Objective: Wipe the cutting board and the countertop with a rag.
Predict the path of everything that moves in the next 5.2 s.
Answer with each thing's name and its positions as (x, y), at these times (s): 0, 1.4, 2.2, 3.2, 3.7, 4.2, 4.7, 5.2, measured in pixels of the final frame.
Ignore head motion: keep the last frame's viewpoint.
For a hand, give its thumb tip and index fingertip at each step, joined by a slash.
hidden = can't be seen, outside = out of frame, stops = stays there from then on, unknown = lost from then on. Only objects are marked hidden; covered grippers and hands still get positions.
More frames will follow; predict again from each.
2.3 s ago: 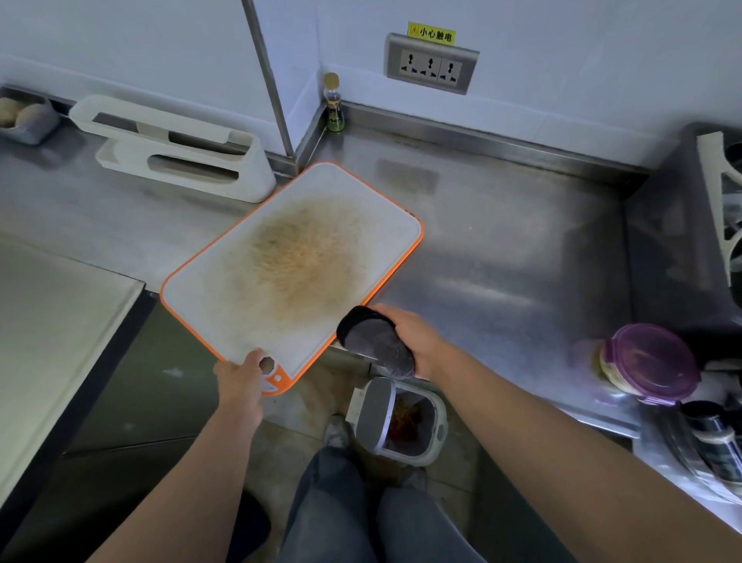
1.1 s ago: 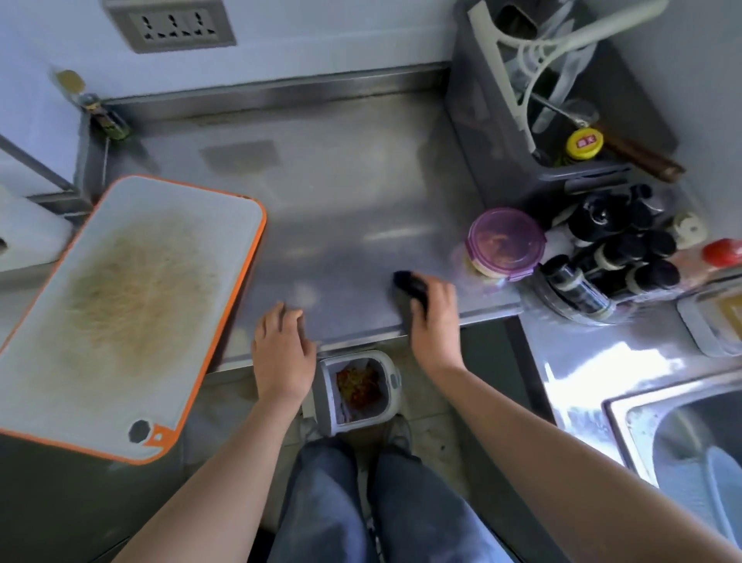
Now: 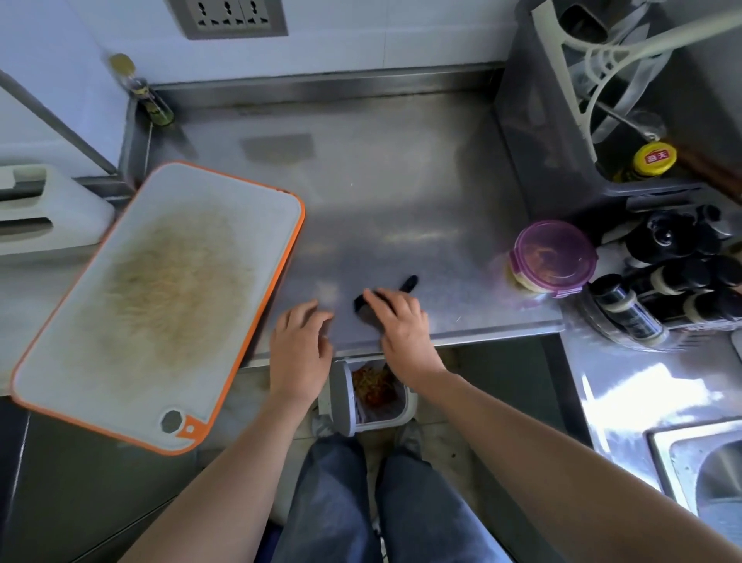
dark gray rag with black trim: (376, 306) (405, 247) (343, 230) (343, 314) (313, 332) (428, 265) (407, 356) (396, 348)
left hand: (320, 341)/(329, 318) (305, 295)/(304, 267) (294, 272)/(290, 243) (293, 350)/(295, 333) (278, 380)/(278, 349) (310, 369)/(310, 340) (332, 369)/(329, 339) (334, 368)/(333, 342)
right hand: (393, 328)/(373, 287) (414, 279)/(400, 239) (369, 234)/(341, 229) (376, 317)/(339, 311) (348, 327)/(310, 324) (452, 278)/(426, 251) (441, 346)/(404, 333) (432, 352)/(397, 332)

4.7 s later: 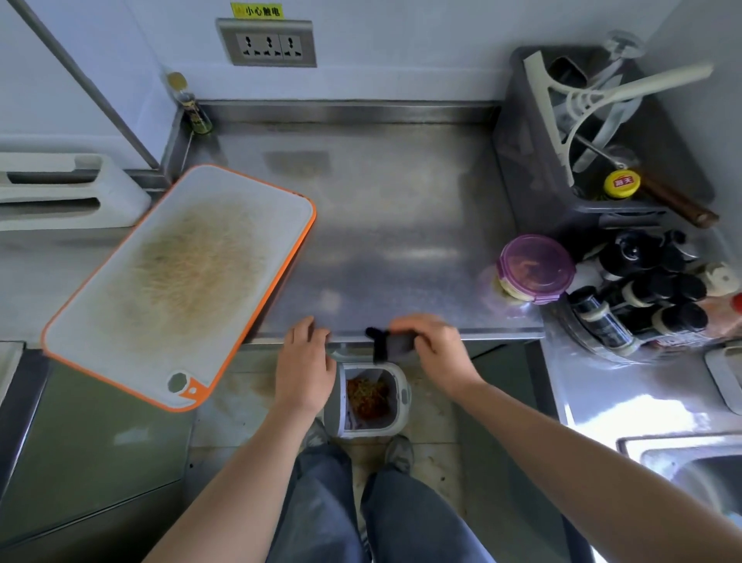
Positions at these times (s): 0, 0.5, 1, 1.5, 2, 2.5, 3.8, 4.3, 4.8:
white cutting board with orange rim: (189, 276) (189, 276) (189, 276) (189, 276) (189, 276) (189, 276) (225, 238) (314, 228) (392, 220)
dark gray rag with black trim: (394, 344) (385, 336) (412, 280) (442, 283) (393, 362) (440, 391) (312, 301) (382, 284) (446, 268)
left hand: (326, 351)/(325, 325) (327, 351)/(330, 329) (329, 345)/(333, 330) (327, 343)/(332, 329) (315, 347)/(324, 334) (304, 349)/(313, 343) (197, 319)/(196, 322) unknown
right hand: (426, 337)/(394, 322) (418, 342)/(387, 321) (450, 294)/(425, 261) (465, 304)/(450, 270) (416, 355)/(395, 354) (417, 359)/(421, 367) (303, 247)/(294, 273) unknown

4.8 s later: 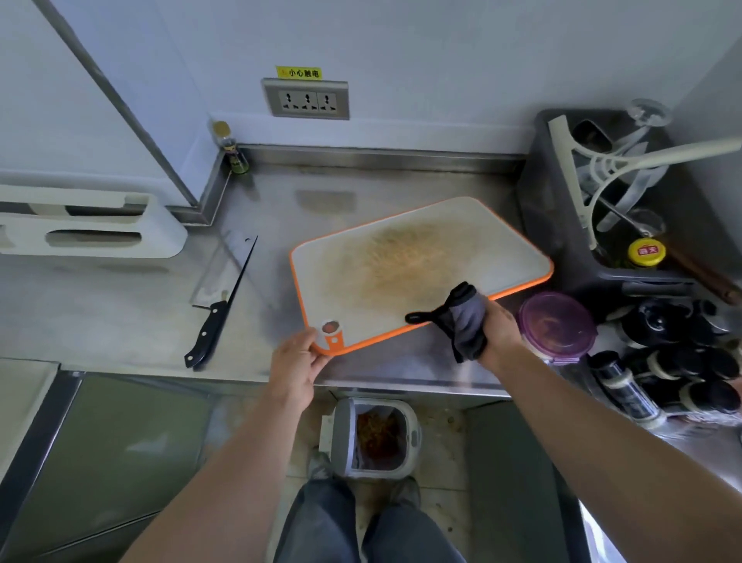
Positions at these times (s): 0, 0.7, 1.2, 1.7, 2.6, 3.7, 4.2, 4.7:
dark gray rag with black trim: (463, 322) (445, 316) (441, 319) (320, 330) (337, 337) (387, 381) (390, 441) (386, 404)
left hand: (322, 334)/(328, 331) (365, 346)/(364, 343) (357, 340)/(360, 348) (326, 328)/(328, 322) (325, 358)/(342, 338) (369, 392)/(386, 377) (376, 410)/(397, 421) (396, 365)/(389, 332)
right hand: (470, 300)/(466, 301) (468, 306)/(459, 302) (459, 298)/(448, 307) (348, 324)/(329, 315) (378, 333)/(373, 307) (434, 360)/(415, 340) (442, 360)/(423, 338) (435, 353)/(425, 323)

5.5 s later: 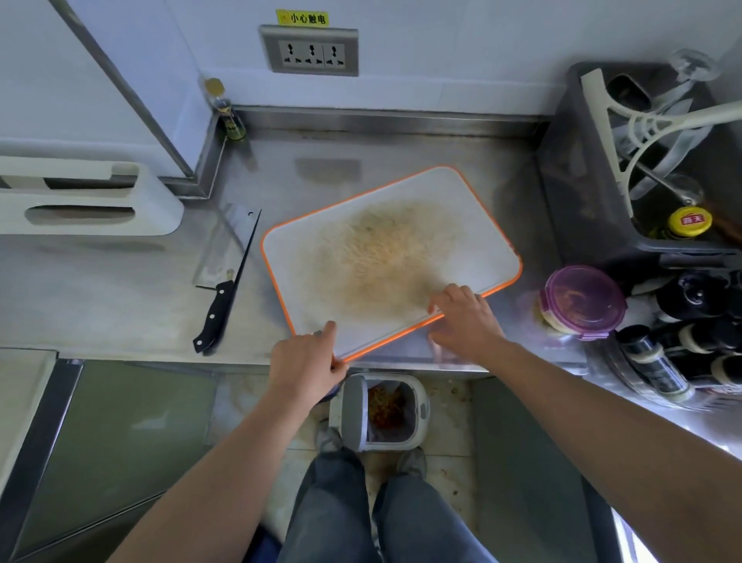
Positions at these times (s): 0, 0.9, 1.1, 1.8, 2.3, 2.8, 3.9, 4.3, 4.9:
white cutting board with orange rim: (386, 258) (377, 284) (382, 292) stops
dark gray rag with black trim: (330, 390) (311, 389) (328, 381) (429, 397) (445, 394) (452, 404) (431, 374) (475, 376) (451, 381)
left hand: (347, 352)/(329, 330) (313, 348)/(299, 347) (331, 341)/(323, 357) (393, 380)/(391, 392) (420, 398)/(417, 391) (449, 433)/(440, 390) (392, 349)/(386, 367) (401, 352)/(410, 379) (449, 360)/(449, 353)
right hand: (433, 328)/(428, 309) (377, 351)/(384, 346) (388, 341)/(392, 346) (446, 382)/(451, 377) (476, 366)/(471, 354) (478, 361)/(482, 359) (487, 343)/(492, 359) (476, 333)/(463, 344) (470, 344)/(458, 352)

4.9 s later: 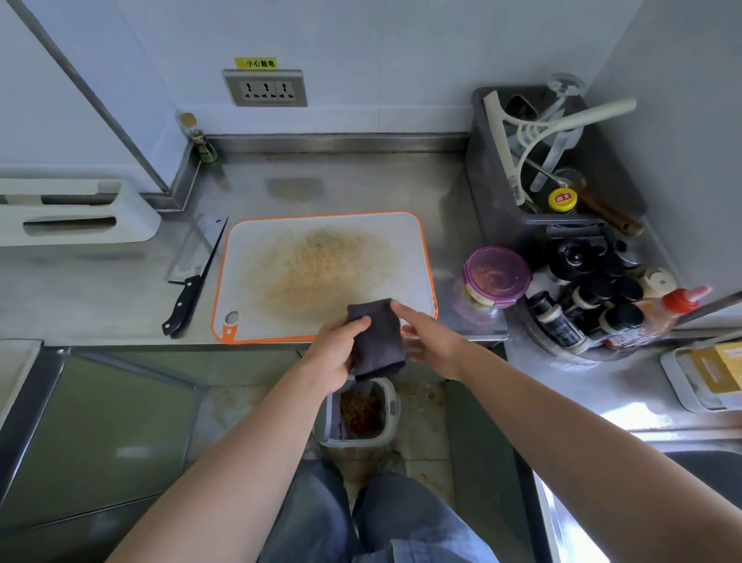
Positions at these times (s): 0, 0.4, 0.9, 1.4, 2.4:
dark gray rag with black trim: (376, 339) (412, 334) (394, 334) (415, 318) (412, 268)
left hand: (371, 319)/(374, 316) (366, 316)/(360, 322) (388, 308)/(389, 313) (355, 347)/(358, 311) (381, 267)/(385, 273)
right hand: (387, 304)/(385, 317) (393, 312)/(395, 316) (392, 323)/(388, 325) (416, 302)/(424, 311) (431, 268)/(416, 251)

